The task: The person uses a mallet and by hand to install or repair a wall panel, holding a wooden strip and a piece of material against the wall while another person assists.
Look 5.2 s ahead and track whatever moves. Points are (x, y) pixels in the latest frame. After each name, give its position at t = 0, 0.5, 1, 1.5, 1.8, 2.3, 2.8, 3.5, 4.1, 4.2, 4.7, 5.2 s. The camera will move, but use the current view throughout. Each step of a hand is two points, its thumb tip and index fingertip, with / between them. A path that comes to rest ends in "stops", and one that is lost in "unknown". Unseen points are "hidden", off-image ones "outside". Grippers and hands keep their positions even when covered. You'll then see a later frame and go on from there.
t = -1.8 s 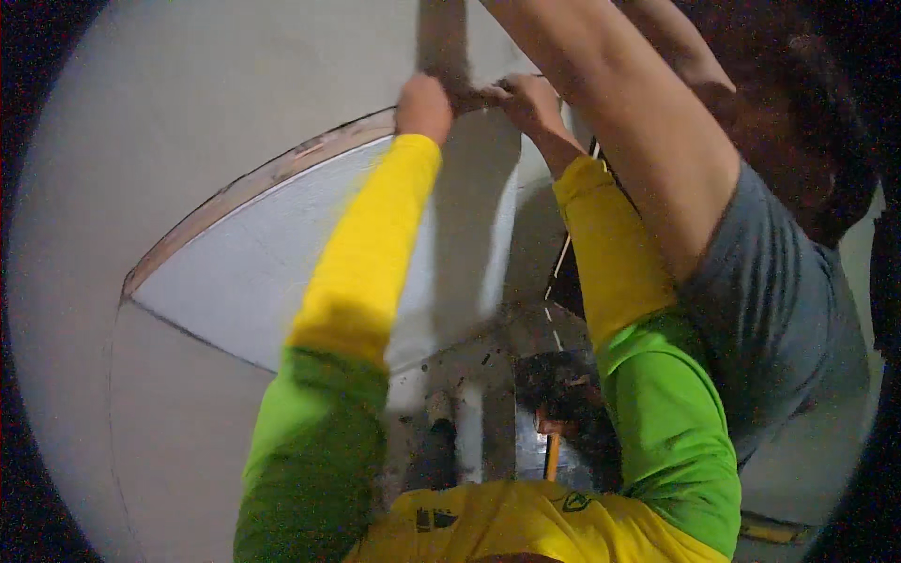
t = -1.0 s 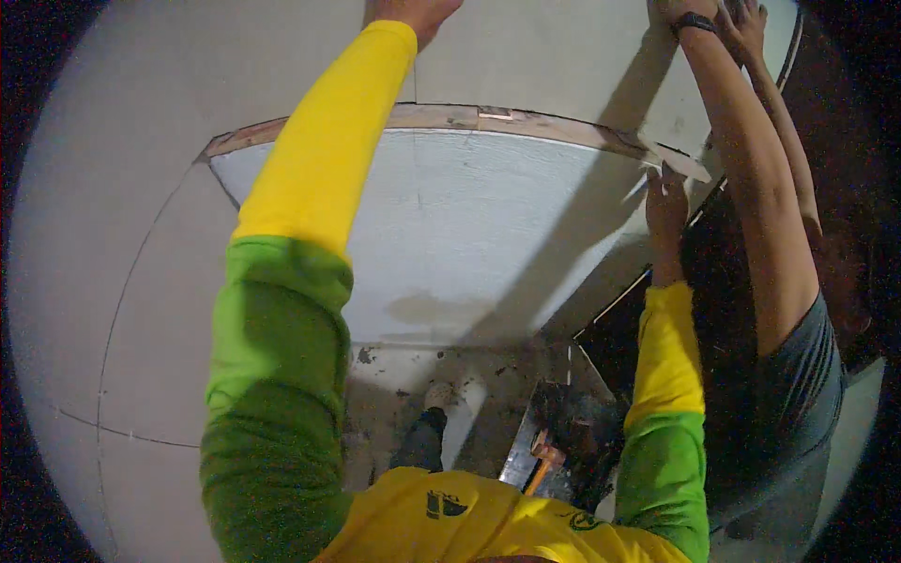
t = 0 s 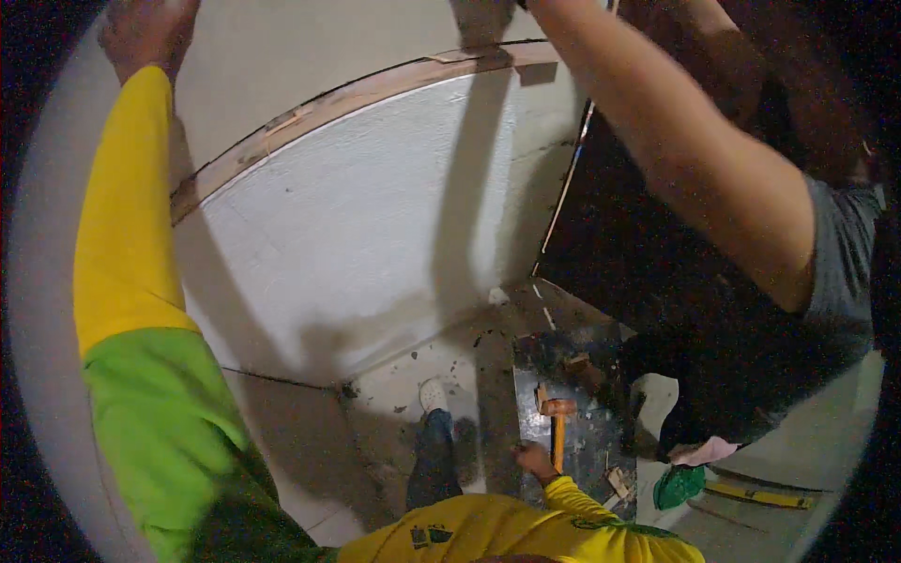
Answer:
orange mallet: (558, 422) (558, 422) (558, 422) (558, 422) (563, 427) (559, 423) (558, 185) (483, 93) (636, 172) (552, 101) (503, 89) (501, 361)
right hand: (508, 451)/(516, 451) (516, 471)/(521, 471) (556, 512)/(565, 507) (568, 472)/(575, 476) (549, 459)/(559, 459) (551, 460)/(563, 457) (529, 240)/(516, 237) (501, 154)/(499, 172) (564, 173)/(525, 176) (549, 150)/(516, 161) (510, 138)/(493, 169) (501, 395)/(499, 414)

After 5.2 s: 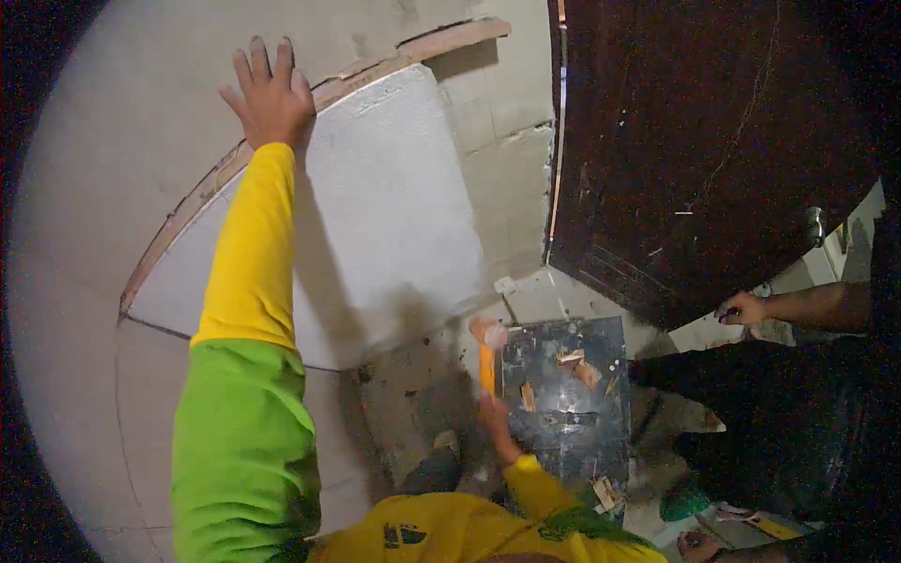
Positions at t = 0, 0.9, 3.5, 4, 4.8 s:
orange mallet: (487, 355) (580, 458) hidden (583, 468) (583, 468)
thin wooden shim: (528, 397) (528, 397) (528, 397) (553, 389) (518, 387)
left hand: (301, 70)/(291, 37) (329, 58)/(287, 23) unknown
right hand: (482, 389)/(482, 407) (577, 479)/(584, 491) (572, 359)/(588, 353) (543, 392)/(552, 391) (516, 403)/(529, 385)

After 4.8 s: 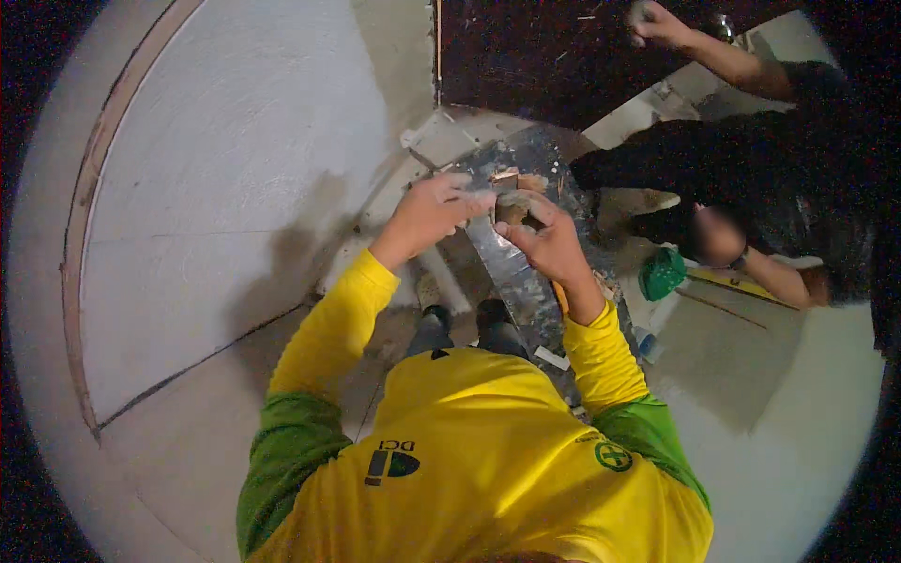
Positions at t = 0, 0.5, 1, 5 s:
thin wooden shim: (510, 208) (479, 210) (466, 238) hidden
left hand: (483, 196)/(472, 190) (436, 212)/(461, 203) (423, 253)/(442, 236) unknown
right hand: (501, 229)/(503, 209) (508, 196)/(505, 177) (495, 203)/(468, 196) outside

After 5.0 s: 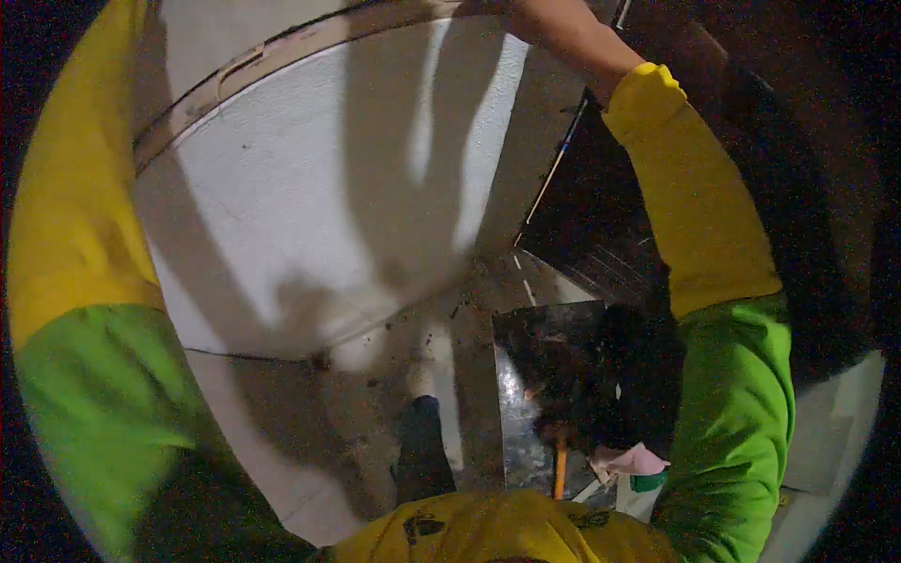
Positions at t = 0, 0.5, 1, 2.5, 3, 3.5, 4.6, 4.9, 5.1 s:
thin wooden shim: hidden (502, 2) (502, 14) hidden hidden hidden (523, 468) (513, 470) (503, 467)
right hand: outside (509, 1)/outside (494, 27)/(493, 7) (513, 408)/(517, 408) (545, 398)/(555, 398) (543, 414)/(550, 412) (523, 471)/(539, 464) (516, 474)/(527, 474) (512, 481)/(514, 482)

